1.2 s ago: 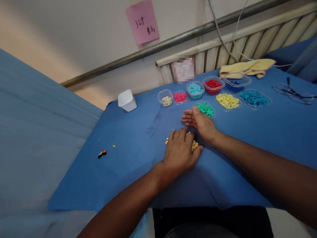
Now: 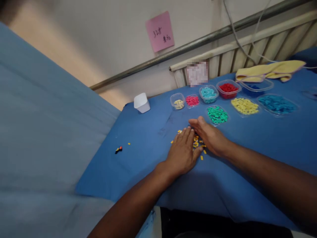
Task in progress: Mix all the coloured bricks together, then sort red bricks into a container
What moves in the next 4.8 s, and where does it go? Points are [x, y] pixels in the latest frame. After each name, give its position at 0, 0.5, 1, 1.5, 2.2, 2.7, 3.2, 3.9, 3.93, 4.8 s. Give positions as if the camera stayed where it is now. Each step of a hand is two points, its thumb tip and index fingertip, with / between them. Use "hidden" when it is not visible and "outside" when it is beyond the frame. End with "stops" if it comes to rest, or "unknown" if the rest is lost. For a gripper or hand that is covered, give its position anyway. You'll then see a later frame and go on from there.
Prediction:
white plastic tub: [142, 102] [142, 102] [141, 102] [161, 125] [169, 118] stops
pile of yellow and white bricks: [194, 141] [186, 143] [186, 143] [186, 143] [186, 143] [190, 142] stops
left hand: [203, 149]/[196, 131] [169, 119]/[165, 110] [145, 109]/[146, 107] [153, 143]/[157, 141] [167, 128]/[169, 125] [184, 143]/[189, 140] [181, 147]/[186, 144] [180, 143]/[185, 140] [180, 143]/[185, 140] [159, 128]/[162, 123]
right hand: [200, 117]/[186, 121] [200, 118]/[190, 122] [198, 118]/[190, 121] [196, 121]/[189, 125] [198, 129]/[194, 127] [195, 144]/[190, 141] [195, 144]/[190, 140] [194, 140]/[193, 141] [194, 139]/[193, 140] [195, 132]/[195, 132]

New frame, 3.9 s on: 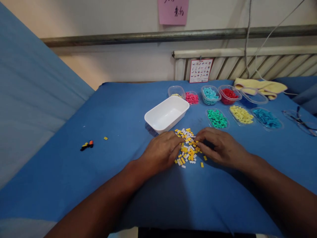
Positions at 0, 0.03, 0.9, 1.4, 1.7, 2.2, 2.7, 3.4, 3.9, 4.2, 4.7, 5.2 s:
white plastic tub: [167, 114] [167, 114] [168, 115] [167, 114] [170, 116] [175, 116] [171, 115] stops
small yellow brick: hidden hidden [198, 135] [198, 133] [195, 124] [183, 112] [173, 120] stops
left hand: [179, 146]/[185, 143] [180, 146]/[185, 143] [158, 125]/[162, 120] [158, 126]/[162, 121] [153, 114]/[153, 108] [162, 118]/[158, 107] [159, 117]/[158, 110] [153, 113]/[152, 106] [154, 127]/[153, 106] [155, 123]/[149, 104] [139, 109]/[142, 104] [147, 117]/[147, 110]
right hand: [198, 145]/[196, 146] [199, 144]/[196, 145] [200, 136]/[196, 135] [201, 134]/[200, 131] [202, 122]/[200, 120] [192, 113]/[188, 111] [193, 115]/[189, 114] [190, 134]/[182, 133] [194, 136]/[188, 136] [196, 136]/[191, 138] [198, 134]/[191, 134] [201, 137]/[198, 140]

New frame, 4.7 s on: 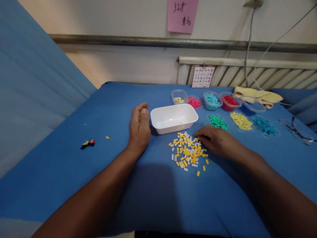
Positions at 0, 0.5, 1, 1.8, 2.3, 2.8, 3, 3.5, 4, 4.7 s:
small yellow brick: hidden [198, 140] [208, 119] [179, 117] stops
left hand: [145, 109]/[148, 105] [153, 118]/[153, 111] [158, 118]/[151, 131] [168, 128]/[167, 134] [186, 154]/[187, 155] [171, 130]/[175, 128] [164, 125]/[170, 121] [184, 151]/[189, 149] [185, 155]/[183, 155] [192, 143]/[185, 141]
right hand: [200, 137]/[193, 138] [203, 141]/[200, 143] [210, 122]/[208, 119] [201, 148]/[196, 149] [202, 152]/[199, 152] [202, 152]/[198, 151] [202, 154]/[200, 154] [202, 154]/[200, 155] [203, 157]/[204, 159] [193, 148]/[190, 147]

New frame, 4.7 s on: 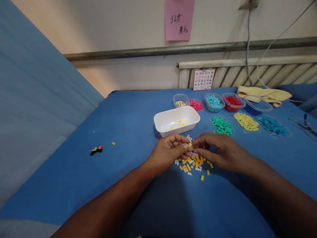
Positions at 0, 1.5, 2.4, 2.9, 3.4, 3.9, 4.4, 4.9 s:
small pale yellow brick: [190, 144] [103, 144] stops
left hand: [194, 146]/[188, 144] [174, 165]/[175, 165] [185, 162]/[188, 159] [189, 162]/[188, 162] [182, 157]/[181, 160] [182, 155]/[181, 157] [193, 167]/[195, 166] [183, 156]/[187, 154]
right hand: [196, 151]/[193, 150] [208, 150]/[204, 151] [210, 152]/[208, 153] [206, 161]/[202, 157] [214, 154]/[209, 154] [213, 159]/[213, 161] [204, 162]/[201, 161] [206, 162]/[203, 165]

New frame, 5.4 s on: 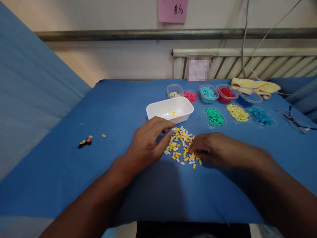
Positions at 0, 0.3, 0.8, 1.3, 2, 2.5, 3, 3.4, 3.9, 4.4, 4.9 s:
small yellow brick: hidden hidden hidden [199, 129] [191, 109] hidden hidden hidden hidden hidden hidden
left hand: [172, 133]/[175, 128] [177, 144]/[186, 142] [183, 152]/[184, 155] [181, 153]/[184, 155] [182, 151]/[179, 153] [162, 119]/[164, 116] [174, 142]/[182, 138] [172, 138]/[176, 135] [175, 142]/[172, 142] [176, 144]/[175, 144] [171, 145]/[178, 142]
right hand: [198, 155]/[197, 161] [197, 154]/[197, 160] [192, 158]/[197, 163] [198, 131]/[197, 131] [192, 109]/[191, 104] [197, 114]/[194, 113] [188, 136]/[180, 136] [188, 137]/[181, 135] [193, 138]/[185, 138] [185, 139]/[179, 140] [188, 143]/[180, 139]

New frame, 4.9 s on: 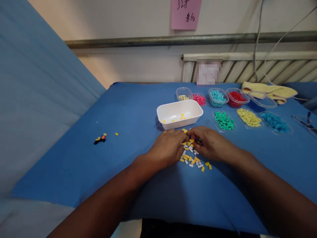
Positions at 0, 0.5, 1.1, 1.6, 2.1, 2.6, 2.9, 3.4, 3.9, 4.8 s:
small yellow brick: hidden [195, 138] [195, 138] [194, 137] [195, 137] [194, 140] [193, 137] [189, 112] hidden hidden
left hand: [180, 146]/[186, 143] [181, 146]/[187, 143] [181, 148]/[186, 146] [184, 143]/[185, 143] [184, 143]/[185, 144] [184, 147]/[190, 145] [191, 135]/[192, 133] [180, 120]/[184, 119] [180, 137]/[183, 136] [182, 144]/[184, 145]
right hand: [196, 144]/[188, 140] [196, 141]/[192, 141] [195, 141]/[194, 141] [194, 140]/[193, 140] [196, 140]/[195, 140] [195, 141]/[194, 142] [192, 140]/[191, 140] [189, 117]/[187, 113] [204, 124]/[199, 121] [199, 160]/[202, 167]

